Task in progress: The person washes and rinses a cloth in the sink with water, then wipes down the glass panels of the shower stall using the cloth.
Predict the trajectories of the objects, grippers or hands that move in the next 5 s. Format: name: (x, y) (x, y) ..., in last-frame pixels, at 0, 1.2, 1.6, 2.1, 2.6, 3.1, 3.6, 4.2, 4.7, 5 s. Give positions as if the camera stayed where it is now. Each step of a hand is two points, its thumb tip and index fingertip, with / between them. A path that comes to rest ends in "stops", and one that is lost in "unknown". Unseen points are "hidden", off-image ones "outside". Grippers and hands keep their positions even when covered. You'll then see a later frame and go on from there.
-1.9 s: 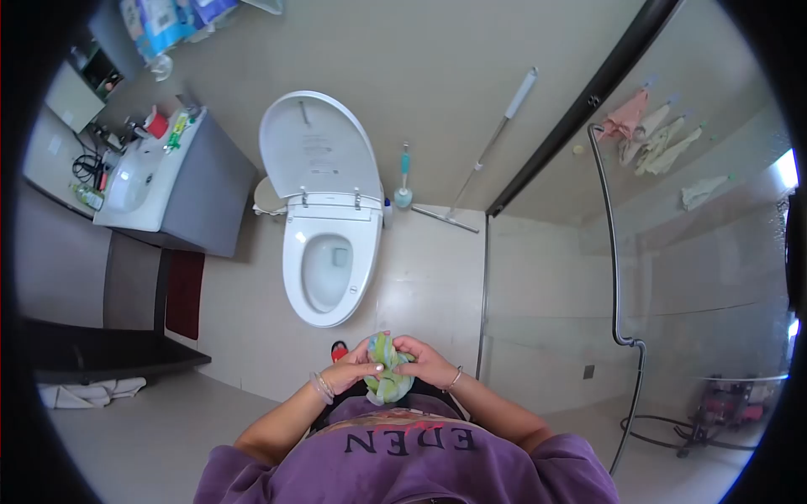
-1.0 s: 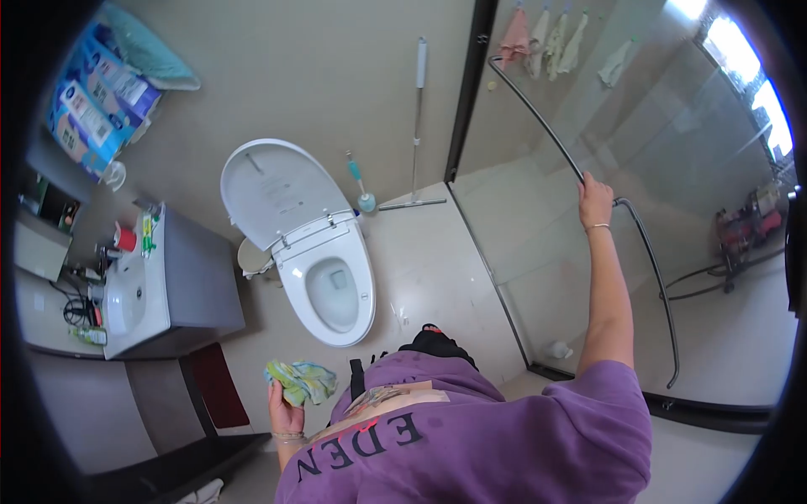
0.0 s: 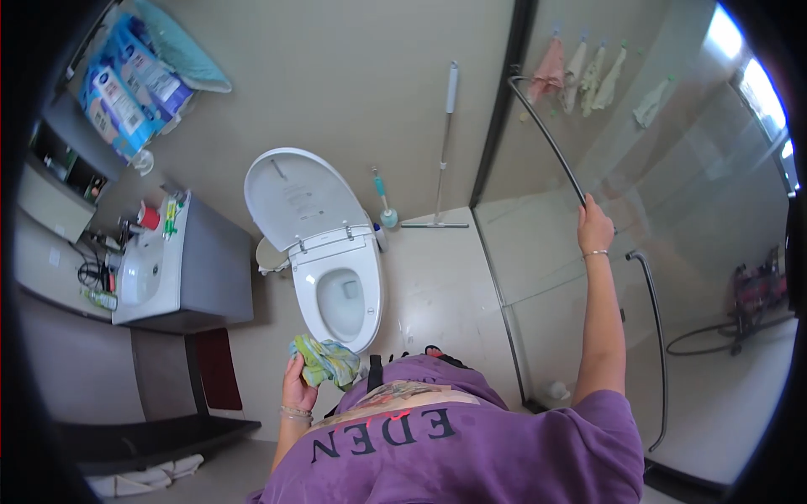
green and blue striped cloth: (328, 362) (309, 363) (315, 362) (342, 323) (341, 342) (338, 351) (308, 383) (191, 391) (126, 341) (104, 313)
glass shower door with metal handle: (557, 157) (554, 157) (553, 155) (549, 152) (549, 157) (552, 154) (546, 134) (546, 134) (546, 134) hidden
left hand: (298, 355)/(304, 345) (285, 365)/(288, 354) (299, 359)/(300, 349) (324, 319)/(326, 310) (324, 339)/(324, 327) (319, 351)/(318, 338) (292, 386)/(290, 375) (184, 391)/(186, 384) (120, 340)/(123, 333) (98, 316)/(101, 309)
right hand: (582, 208)/(588, 195) (580, 204)/(586, 190) (580, 204)/(586, 190) (579, 200)/(586, 188) (579, 203)/(586, 189) (581, 208)/(586, 190) (546, 235)/(555, 207) (314, 333)/(311, 316) (190, 310)/(187, 303) (145, 273)/(145, 268)

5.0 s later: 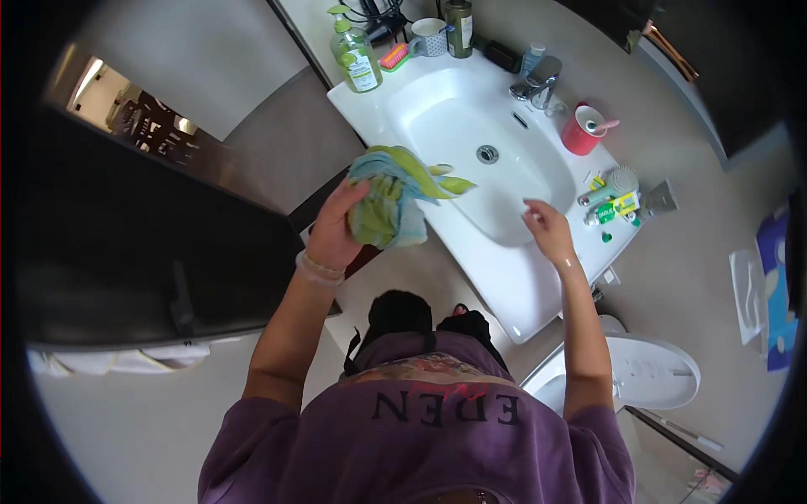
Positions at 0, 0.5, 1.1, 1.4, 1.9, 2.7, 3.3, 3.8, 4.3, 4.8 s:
green and blue striped cloth: (391, 195) (355, 102) (374, 83) (377, 81) (381, 85) (377, 90) (380, 86) (387, 89) stops
left hand: (363, 182)/(383, 164) (334, 92)/(354, 92) (353, 73)/(373, 78) (357, 69)/(378, 75) (360, 72)/(381, 77) (355, 76)/(376, 83) (361, 73)/(381, 80) stops
right hand: (526, 217)/(527, 202) (490, 155)/(493, 153) (489, 157)/(491, 154) (490, 157)/(493, 156) (524, 180)/(529, 172) (490, 155)/(493, 153) (488, 160)/(493, 160) (489, 161)/(493, 163) (493, 163)/(499, 164) (509, 165)/(513, 164)

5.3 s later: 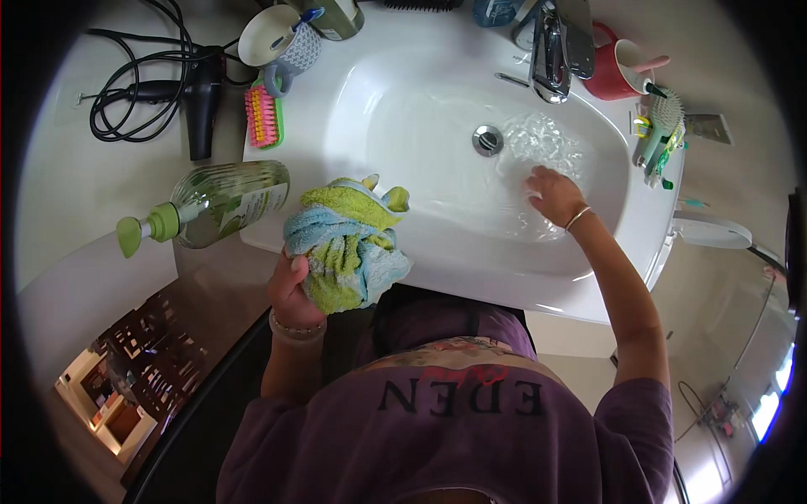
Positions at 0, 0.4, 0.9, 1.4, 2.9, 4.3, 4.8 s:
green and blue striped cloth: (347, 244) (342, 245) (350, 254) hidden (553, 134) (390, 154) (464, 131)
round chrome drain stopper: (487, 140) (487, 140) (482, 139) (484, 141) hidden (486, 140) (504, 149)
left hand: (278, 262)/(315, 219) (275, 266)/(309, 216) (293, 274)/(321, 227) unknown
right hand: (542, 195)/(535, 174) (533, 184)/(529, 161) (488, 145)/(484, 142) (494, 141)/(487, 141) (579, 149)/(570, 144) (486, 131)/(482, 128) (500, 66)/(462, 86)

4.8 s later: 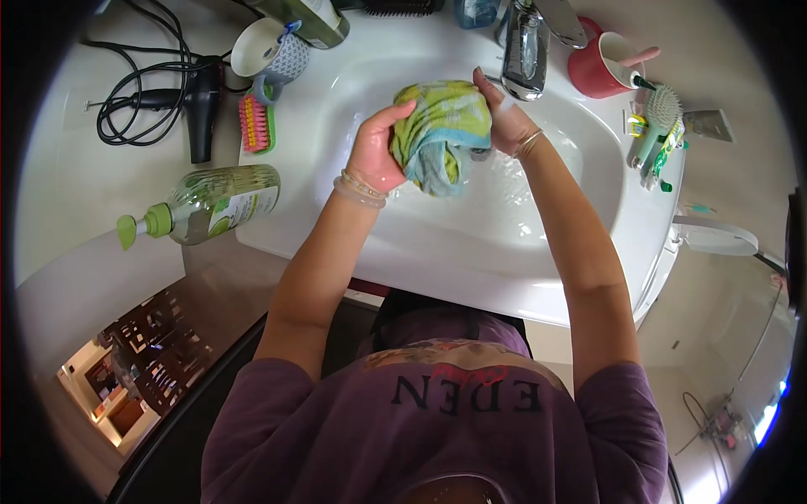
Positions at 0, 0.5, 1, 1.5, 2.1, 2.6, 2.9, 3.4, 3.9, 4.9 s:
green and blue striped cloth: (441, 134) (403, 126) (388, 133) (480, 142) (495, 133) (497, 138) (495, 128) (467, 122) (472, 149) (494, 129)
left hand: (408, 100)/(437, 96) (357, 100)/(388, 88) (344, 112)/(372, 99) (449, 95)/(480, 97) (469, 92)/(491, 101) (491, 99)/(494, 97) (465, 116)/(468, 115) (454, 89)/(484, 109) (463, 107)/(480, 112) (478, 89)/(480, 93)
right hand: (477, 67)/(443, 89) (476, 144)/(473, 138) (474, 130)/(480, 134) (517, 98)/(493, 97) (440, 135)/(465, 119) (522, 105)/(504, 113) (520, 90)/(490, 92) (453, 124)/(470, 126) (487, 101)/(488, 106) (521, 110)/(522, 105)

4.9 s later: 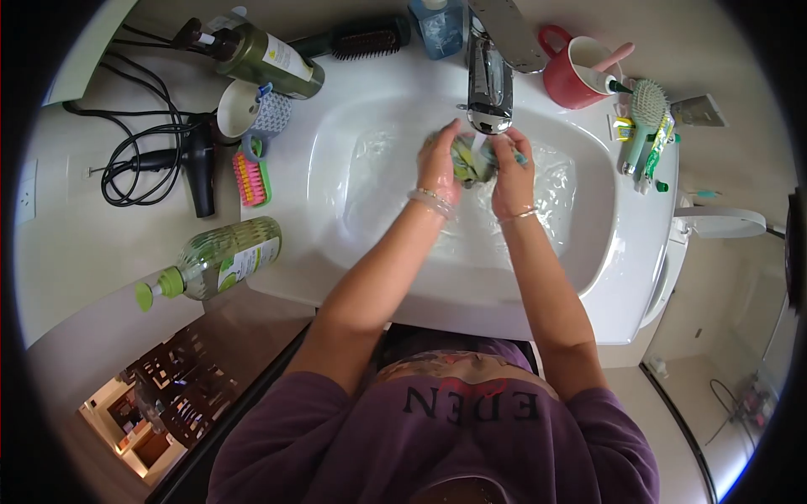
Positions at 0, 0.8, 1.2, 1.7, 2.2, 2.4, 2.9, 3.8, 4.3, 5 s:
green and blue striped cloth: (475, 159) (486, 156) (500, 154) (485, 263) (426, 233) (399, 225) (389, 230) stops
chrome faucet lever: (511, 34) (511, 34) (497, 23) (516, 59) stops
left hand: (453, 122)/(458, 124) (460, 121)/(485, 125) (486, 119)/(492, 119) (493, 282)/(501, 277) (409, 199)/(418, 198) (364, 194)/(376, 196) (350, 204)/(364, 204) (353, 202)/(365, 205) (356, 201)/(367, 204) unknown
right hand: (500, 135)/(501, 129) (499, 138)/(500, 137) (524, 109)/(504, 59) (492, 224)/(468, 237) (438, 201)/(448, 211) (455, 174)/(461, 175) (470, 173)/(475, 169) stops

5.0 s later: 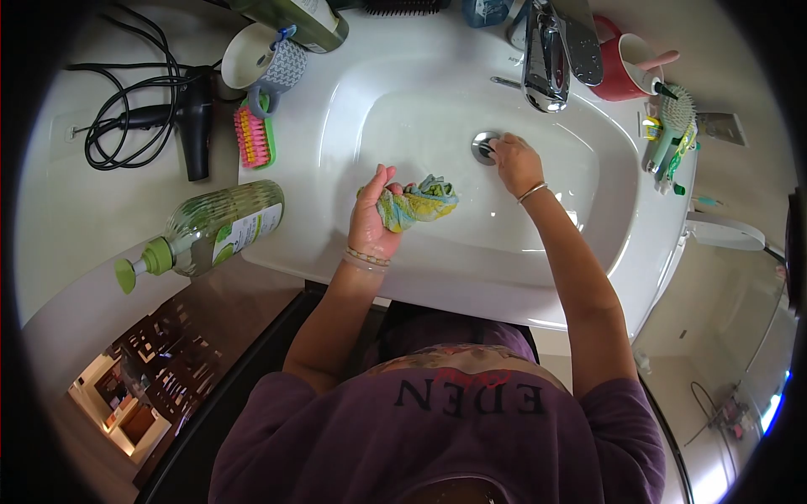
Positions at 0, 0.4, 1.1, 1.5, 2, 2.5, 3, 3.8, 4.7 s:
green and blue striped cloth: (416, 203) (416, 204) (406, 204) (420, 210) (505, 270) (440, 218) (442, 213) (428, 220) (553, 335)
right hand: (494, 154)/(494, 147) (501, 155)/(495, 149) (503, 150)/(495, 145) (522, 185)/(519, 180) (500, 197)/(475, 211) (440, 191)/(461, 198) (408, 252)/(405, 240) (430, 257)/(416, 248) (563, 346)/(571, 322)

